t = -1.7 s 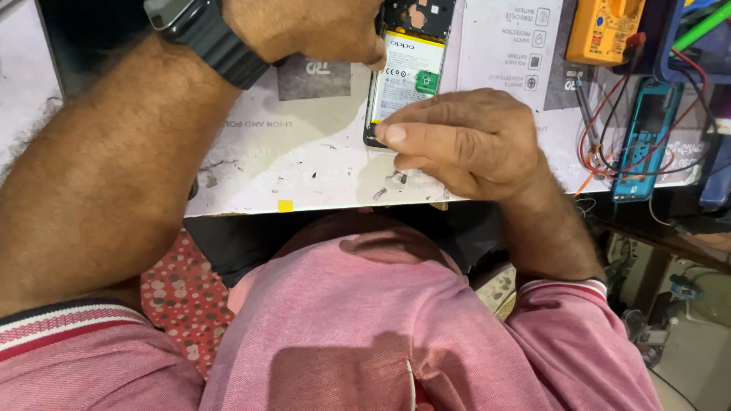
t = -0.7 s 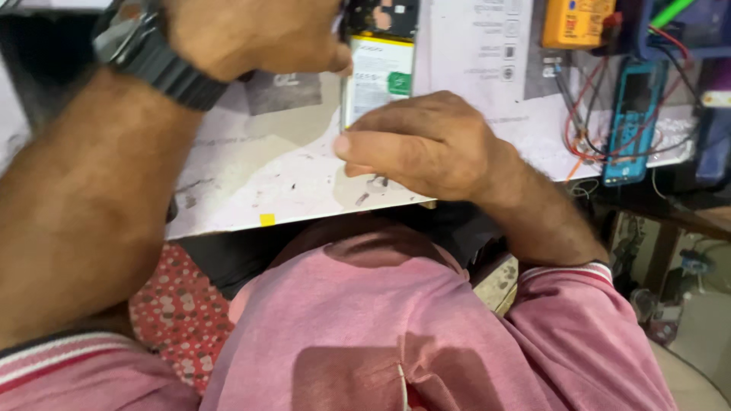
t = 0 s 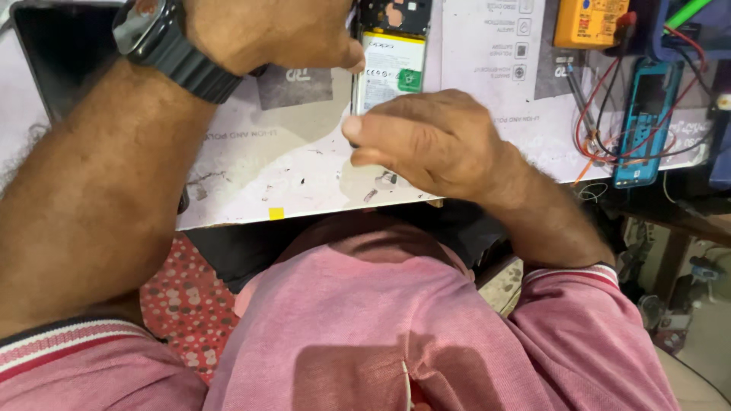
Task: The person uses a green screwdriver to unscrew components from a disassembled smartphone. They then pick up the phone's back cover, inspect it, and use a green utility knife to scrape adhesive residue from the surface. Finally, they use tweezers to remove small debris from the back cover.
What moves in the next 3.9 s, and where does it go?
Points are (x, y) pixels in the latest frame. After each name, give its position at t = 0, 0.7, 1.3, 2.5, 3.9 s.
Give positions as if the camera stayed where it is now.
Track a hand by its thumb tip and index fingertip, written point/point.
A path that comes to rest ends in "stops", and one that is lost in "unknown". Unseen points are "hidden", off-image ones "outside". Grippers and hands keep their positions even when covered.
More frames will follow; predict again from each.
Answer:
green precision screwdriver: hidden (564, 117) (556, 102) (544, 35) (542, 46)
left hand: (362, 64)/(338, 21) (341, 35)/(288, 6) unknown
right hand: (350, 160)/(351, 121) (542, 116)/(603, 69) (540, 101)/(610, 47) (581, 21)/outside (556, 41)/(629, 12)

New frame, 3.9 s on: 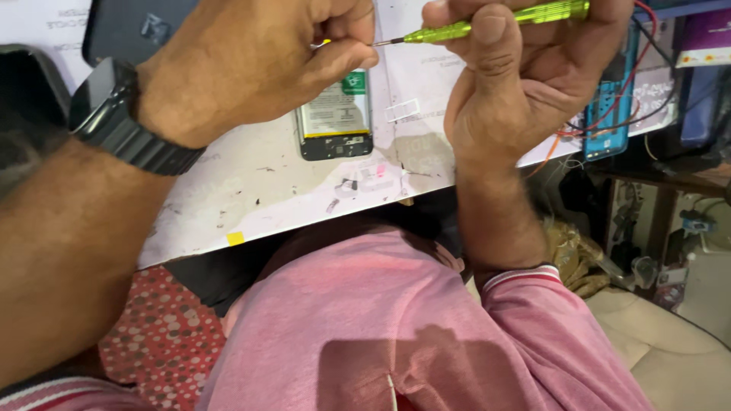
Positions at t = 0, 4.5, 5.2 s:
green precision screwdriver: (480, 25) (406, 174) (391, 211)
left hand: (373, 63)/(355, 47) (322, 132)/(358, 3) (313, 143)/(346, 4)
right hand: (493, 18)/outside (372, 195)/(358, 169) (360, 237)/(364, 204)

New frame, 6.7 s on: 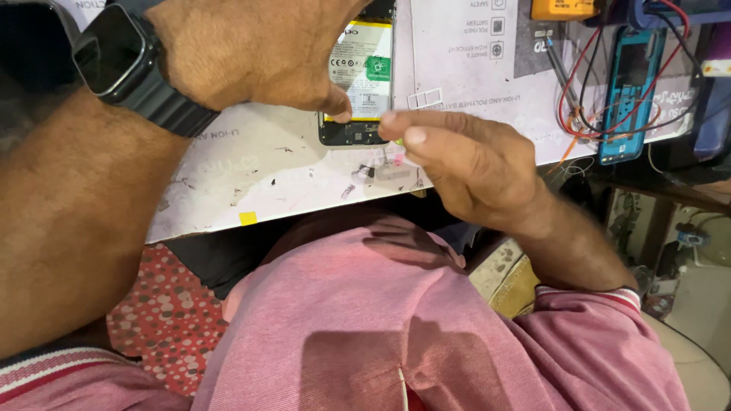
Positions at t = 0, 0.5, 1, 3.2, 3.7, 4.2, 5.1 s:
green precision screwdriver: (400, 142) (408, 145) (505, 99) (724, 149) (720, 137) outside (577, 27)
right hand: (417, 148)/(416, 138) (411, 144)/(428, 124) (468, 105)/(503, 54) (726, 149)/outside (711, 130)/outside outside (628, 9)/outside

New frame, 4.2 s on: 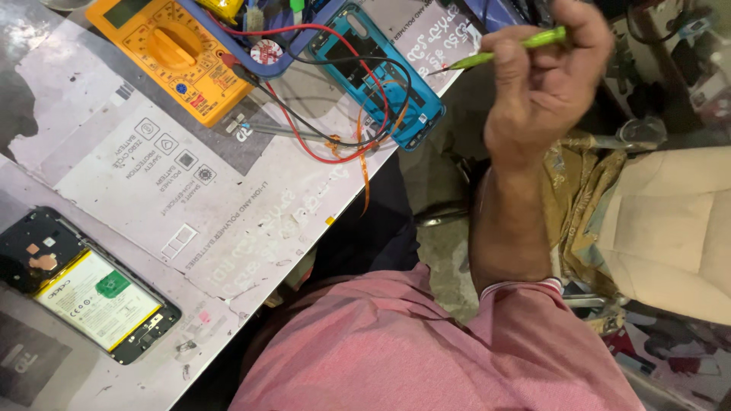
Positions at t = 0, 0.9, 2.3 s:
green precision screwdriver: (500, 51) (201, 165) (142, 249)
left hand: (73, 296)/(56, 282) (103, 300)/(80, 292) (109, 295)/(95, 301)
right hand: (506, 39)/(565, 3) (196, 148)/(210, 78) (152, 247)/(150, 175)

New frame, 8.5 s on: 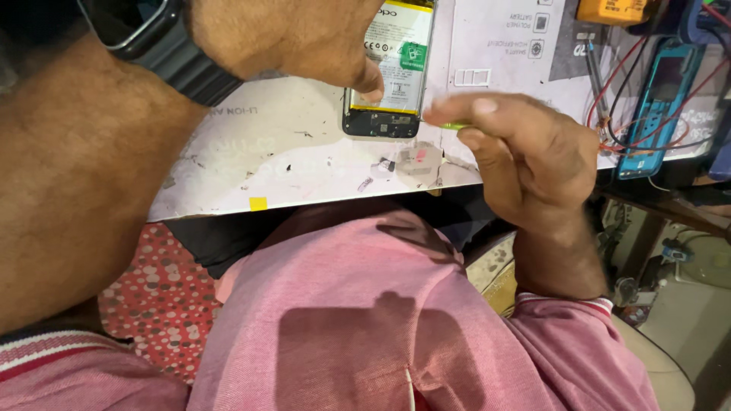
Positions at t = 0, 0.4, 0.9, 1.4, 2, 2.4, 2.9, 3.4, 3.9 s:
green precision screwdriver: (457, 126) (488, 138) (478, 109) (414, 122) (388, 129) (393, 110) (407, 108) (425, 117) (404, 114)
right hand: (467, 122)/(481, 102) (466, 128)/(490, 104) (463, 116)/(510, 80) (399, 130)/(439, 82) (369, 135)/(390, 99) (387, 113)/(414, 48) (398, 112)/(431, 57) (410, 117)/(453, 74) (394, 114)/(432, 68)

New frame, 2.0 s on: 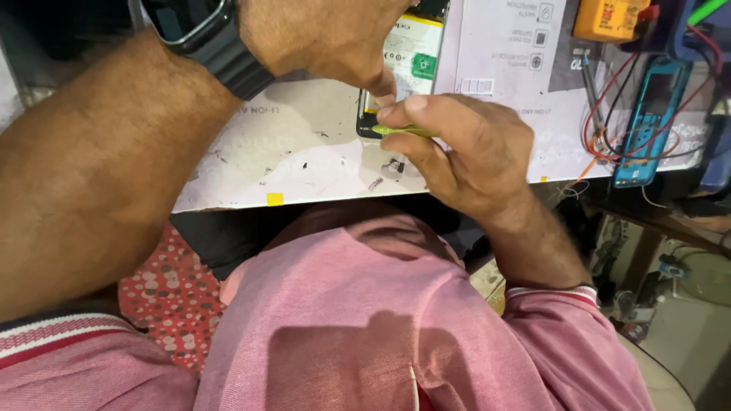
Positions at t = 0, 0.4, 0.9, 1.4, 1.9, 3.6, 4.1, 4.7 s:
green precision screwdriver: (409, 130) (413, 113) (425, 112) (442, 120) (421, 118) (471, 146) (524, 103) (527, 89)
left hand: (378, 65)/(384, 20) (380, 64)/(384, 20) (378, 55)/(372, 17) (377, 54)/(368, 25) (377, 53)/(369, 22) (382, 54)/(370, 20) (363, 39)/outside outside
right hand: (389, 136)/(414, 102) (406, 116)/(436, 57) (415, 116)/(451, 66) (426, 121)/(470, 81) (410, 119)/(450, 76) (453, 140)/(504, 113) (513, 114)/(550, 117) (505, 98)/(519, 88)

